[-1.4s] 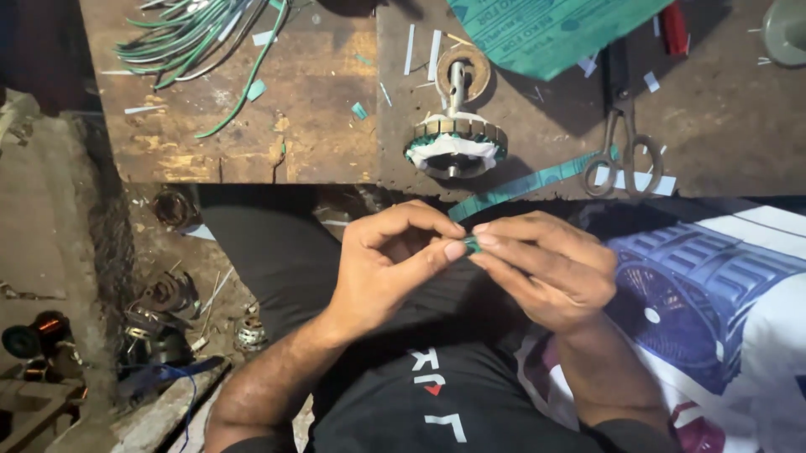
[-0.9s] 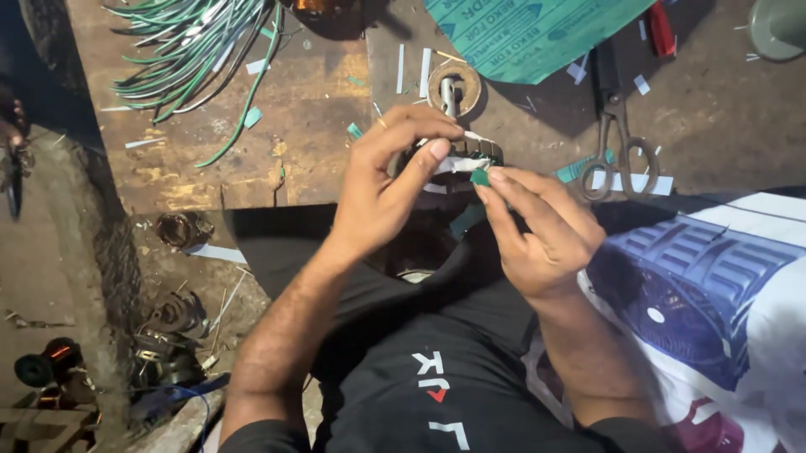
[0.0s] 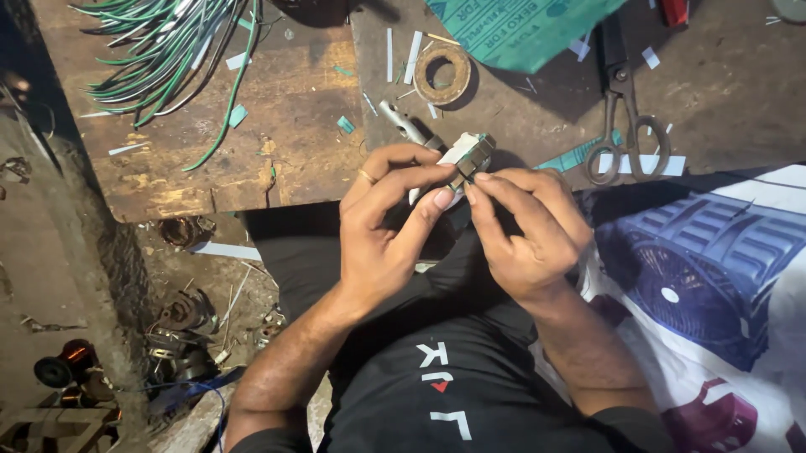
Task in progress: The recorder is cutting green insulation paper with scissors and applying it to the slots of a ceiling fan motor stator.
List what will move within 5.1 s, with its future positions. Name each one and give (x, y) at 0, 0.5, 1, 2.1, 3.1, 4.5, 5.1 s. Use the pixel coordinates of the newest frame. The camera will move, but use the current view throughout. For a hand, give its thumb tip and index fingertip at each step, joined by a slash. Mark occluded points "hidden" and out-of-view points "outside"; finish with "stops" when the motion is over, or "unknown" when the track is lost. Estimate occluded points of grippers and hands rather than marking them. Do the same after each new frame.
ceiling fan stator with metal shaft: (451, 164) (462, 172) (458, 180) (454, 197) (452, 197) (455, 161) (450, 160)
left hand: (449, 197)/(446, 171) (448, 194)/(455, 171) (441, 191)/(453, 172) (454, 220)/(450, 186) (455, 222)/(450, 187) (435, 173)/(446, 149) (445, 176)/(441, 148)
right hand: (473, 185)/(486, 175) (464, 199)/(476, 185) (470, 200)/(489, 166) (467, 211)/(477, 182) (467, 218)/(478, 182) (476, 180)/(479, 141) (467, 178)/(470, 147)

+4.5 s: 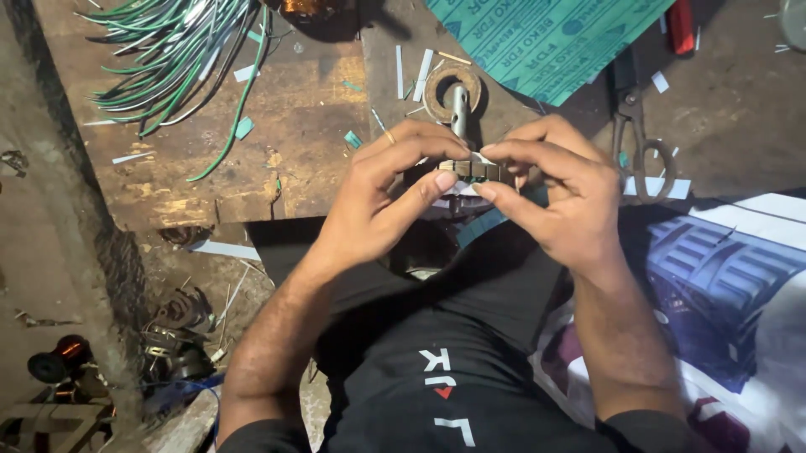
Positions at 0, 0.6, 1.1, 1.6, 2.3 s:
ceiling fan stator with metal shaft: (466, 169) (461, 168) (462, 168) (454, 204) (458, 230)
left hand: (448, 179)/(458, 156) (456, 183)/(453, 155) (451, 175)/(455, 153) (443, 216)/(437, 156) (434, 276)/(374, 164)
right hand: (485, 188)/(491, 149) (477, 185)/(481, 155) (481, 184)/(485, 154) (517, 165)/(520, 137) (494, 179)/(495, 154)

